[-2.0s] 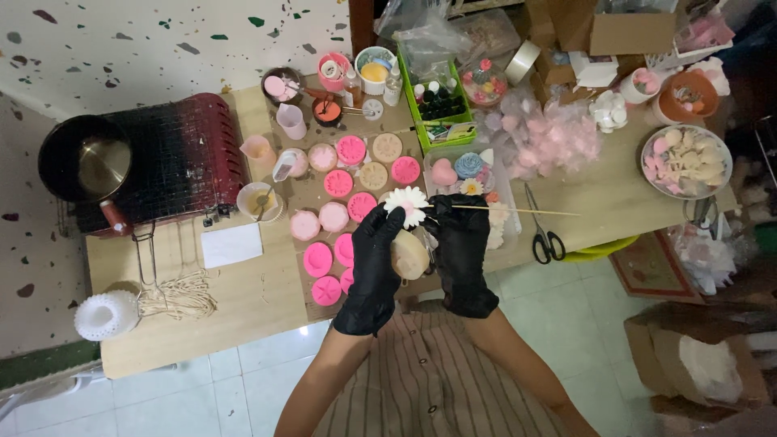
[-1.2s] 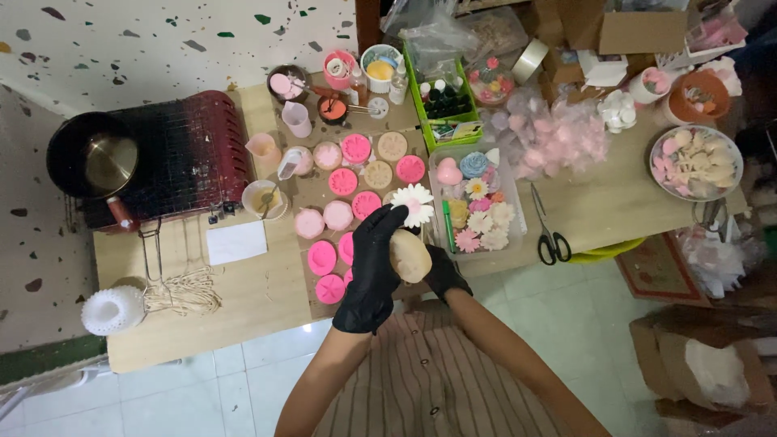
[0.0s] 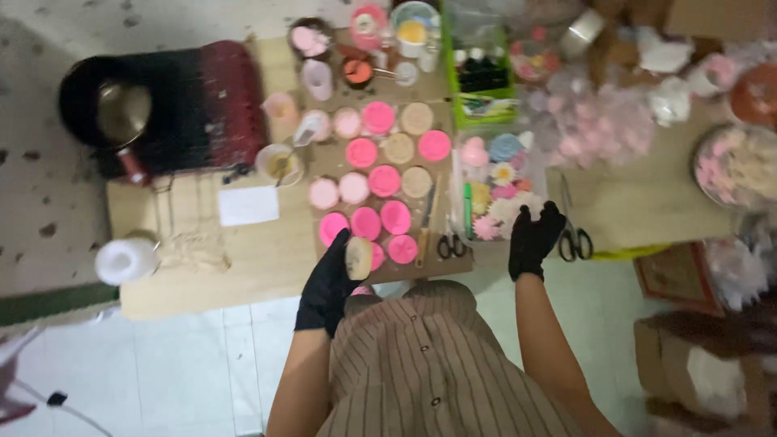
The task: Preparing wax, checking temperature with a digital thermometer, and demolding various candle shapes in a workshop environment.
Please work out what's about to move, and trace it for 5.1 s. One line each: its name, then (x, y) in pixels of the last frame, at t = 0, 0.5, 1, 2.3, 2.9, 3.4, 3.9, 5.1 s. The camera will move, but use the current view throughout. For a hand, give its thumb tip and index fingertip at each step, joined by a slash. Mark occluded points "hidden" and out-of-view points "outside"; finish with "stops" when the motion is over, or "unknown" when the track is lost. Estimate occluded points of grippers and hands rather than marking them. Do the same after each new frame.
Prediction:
empty beige silicone mold: (358, 257) (234, 349) (233, 351) (343, 244) (417, 226) (426, 227) (431, 231) (452, 250)
left hand: (343, 236)/(358, 237) (252, 352)/(234, 354) (208, 370)/(227, 356) (325, 266)/(324, 257) (406, 269)/(391, 248) (417, 270)/(393, 244) (420, 274)/(397, 253) (449, 290)/(437, 252)
right hand: (517, 207)/(536, 205) (310, 257)/(306, 256) (292, 274)/(297, 267) (377, 269)/(377, 263) (453, 259)/(491, 229) (448, 260)/(491, 234) (458, 269)/(465, 241) (464, 297)/(471, 289)

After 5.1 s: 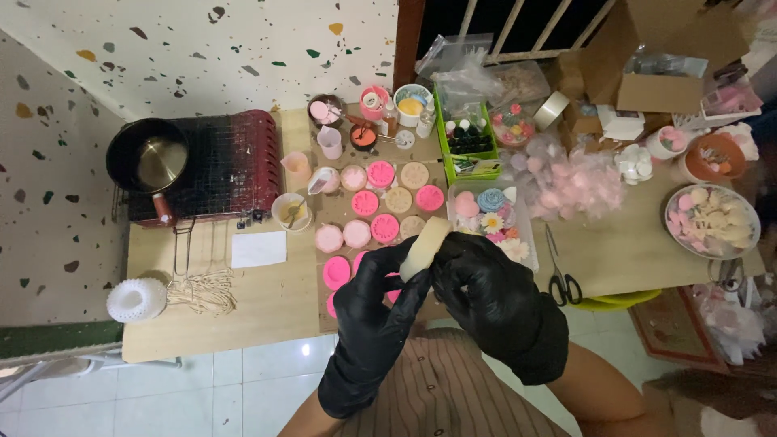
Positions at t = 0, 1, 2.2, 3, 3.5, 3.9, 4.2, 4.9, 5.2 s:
empty beige silicone mold: (425, 248) (428, 221) (338, 257) (337, 150) (357, 138) (355, 178) (328, 203) (317, 201) (317, 201)
left hand: (423, 280)/(413, 247) (420, 259)/(411, 236) (336, 272)/(339, 271) (314, 213)/(339, 200) (336, 183)/(356, 171) (271, 267)/(279, 265) (276, 286)/(227, 295) (272, 302)/(232, 302) (277, 303)/(239, 300)
right hand: (437, 289)/(441, 279) (438, 251)/(455, 230) (399, 246)/(402, 234) (369, 192)/(373, 174) (386, 163)/(384, 147) (372, 185)/(373, 181) (338, 209)/(339, 201) (337, 210)/(341, 206) (324, 216)/(330, 212)

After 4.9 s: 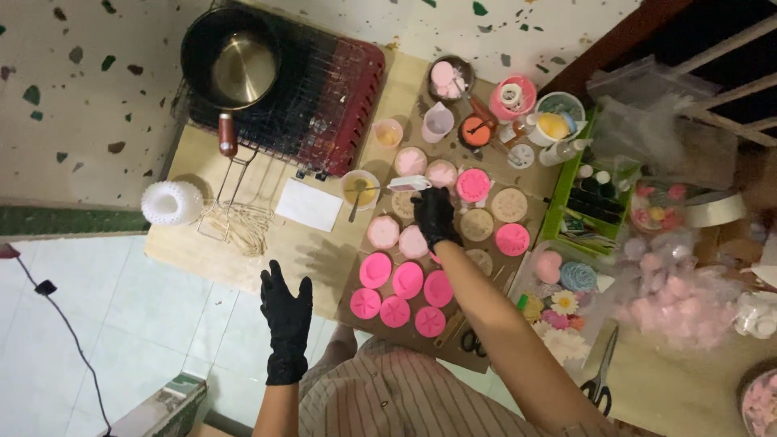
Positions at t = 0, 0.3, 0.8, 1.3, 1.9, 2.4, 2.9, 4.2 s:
silicone mold with pale pink wax flower: (441, 174) (441, 174) (441, 174) (445, 160) (390, 279) (305, 289) (278, 274) (278, 272)
digital probe thermometer: (408, 183) (408, 183) (408, 183) (408, 183) (410, 176) (412, 171) (424, 163) (418, 165)
left hand: (310, 281)/(271, 261) (314, 285)/(279, 263) (313, 286)/(282, 267) (325, 283)/(301, 265) (391, 277)/(399, 270) (304, 289)/(307, 274) (275, 273)/(281, 259) (270, 270)/(280, 258)
right hand: (416, 197)/(422, 194) (400, 204)/(409, 201) (411, 198)/(413, 198) (426, 179)/(461, 154) (422, 240)/(447, 243) (416, 162)/(428, 161) (438, 159)/(440, 149) (438, 161)/(433, 150)

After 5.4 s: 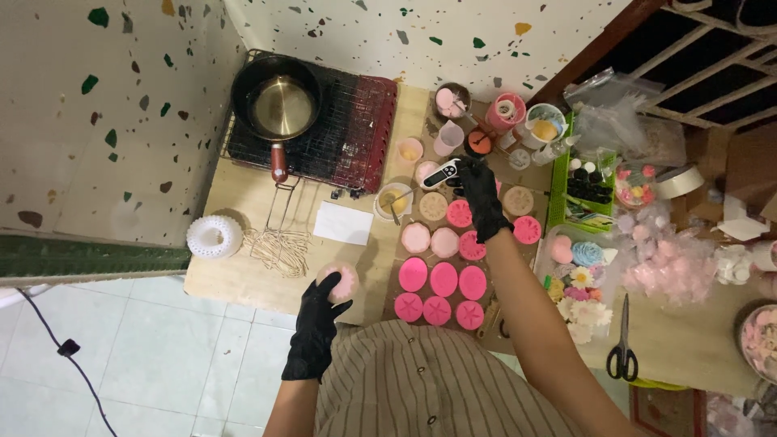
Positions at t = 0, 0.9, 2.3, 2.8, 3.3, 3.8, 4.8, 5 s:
silicone mold with pale pink wax flower: (338, 282) (340, 281) (350, 276) (357, 279) stops
digital probe thermometer: (442, 174) (444, 173) (484, 184) (490, 190) (506, 205) (504, 206) (514, 265) (526, 281)
white paper tissue: (342, 223) (342, 223) (342, 223) (342, 223) (353, 220) (391, 196) (474, 167) (473, 165)
left hand: (334, 278)/(335, 271) (334, 278)/(336, 271) (350, 274)/(348, 266) (356, 283)/(343, 267) (341, 224)/(323, 216) (381, 211)/(373, 195) (444, 181)/(437, 158) (438, 175)/(433, 153)
right hand: (461, 164)/(455, 160) (462, 163)/(457, 157) (486, 184)/(492, 168) (492, 190)/(497, 177) (514, 206)/(520, 195) (493, 226)/(501, 214) (518, 283)/(517, 270) (532, 297)/(529, 284)

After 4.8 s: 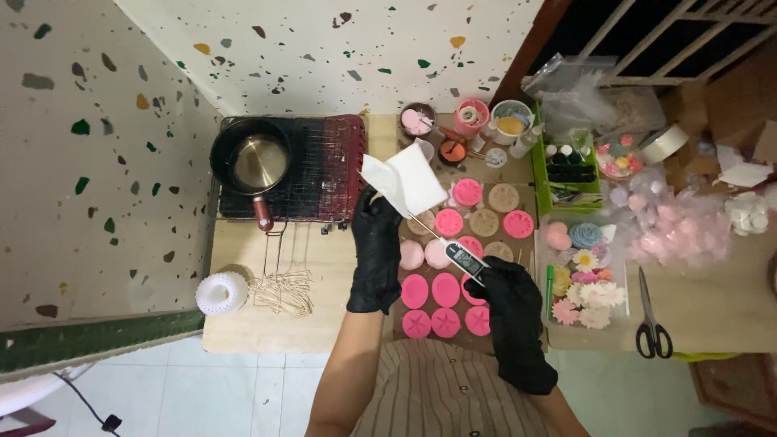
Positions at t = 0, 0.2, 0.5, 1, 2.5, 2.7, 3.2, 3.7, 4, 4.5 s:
silicone mold with pale pink wax flower: (361, 309) (361, 309) (361, 309) (361, 309) (365, 312) (365, 315) (380, 289) (463, 274) (480, 242) (496, 216)
digital probe thermometer: (467, 261) (483, 274) (487, 281) (658, 345) (644, 326) stops
white paper tissue: (404, 181) (400, 179) (396, 180) (326, 263) (317, 288) stops
left hand: (393, 199)/(384, 180) (384, 195)/(379, 176) (378, 200)/(379, 181) (319, 283)/(313, 279) (382, 324)/(350, 298) (378, 328)/(352, 303) (403, 306)/(357, 276) (472, 278)/(479, 264) (491, 247)/(495, 231) (500, 212)/(512, 203)
right hand: (488, 278)/(487, 265) (506, 289)/(503, 276) (514, 295)/(509, 283) (642, 358)/(648, 360) (616, 281)/(615, 285) (569, 257)/(571, 250) (411, 299)/(404, 280) (485, 261)/(481, 256) (506, 249)/(499, 242) (513, 237)/(508, 232)

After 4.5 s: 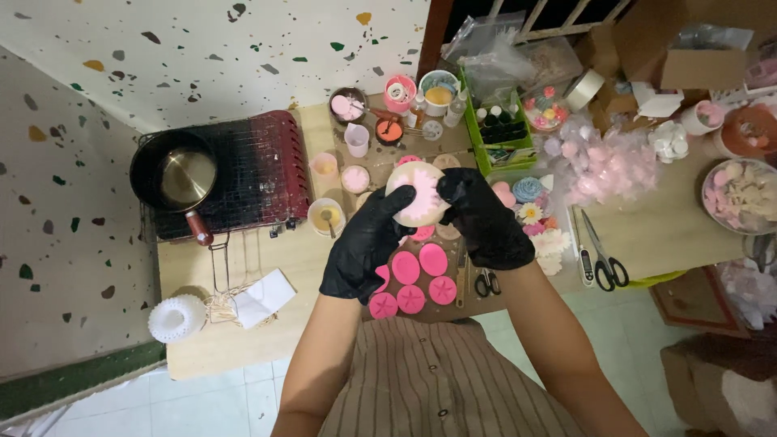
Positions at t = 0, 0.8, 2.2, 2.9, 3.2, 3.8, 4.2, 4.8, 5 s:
silicone mold with pale pink wax flower: (418, 193) (413, 196) (412, 192) (412, 189) (412, 199) (423, 186) (427, 201) (431, 192) (435, 198)
left hand: (407, 191)/(421, 179) (406, 188)/(417, 184) (407, 192)/(414, 183) (404, 186)/(414, 180) (406, 188)/(421, 187) (385, 188)/(399, 180) (400, 196)/(408, 189) (413, 197)/(420, 188) (415, 198)/(424, 191)
right hand: (442, 210)/(437, 206) (463, 223)/(461, 221) (433, 199)/(429, 195) (439, 195)/(433, 193) (431, 205)/(427, 212) (435, 195)/(430, 184) (449, 193)/(446, 172) (419, 213)/(446, 172) (417, 217)/(449, 170)

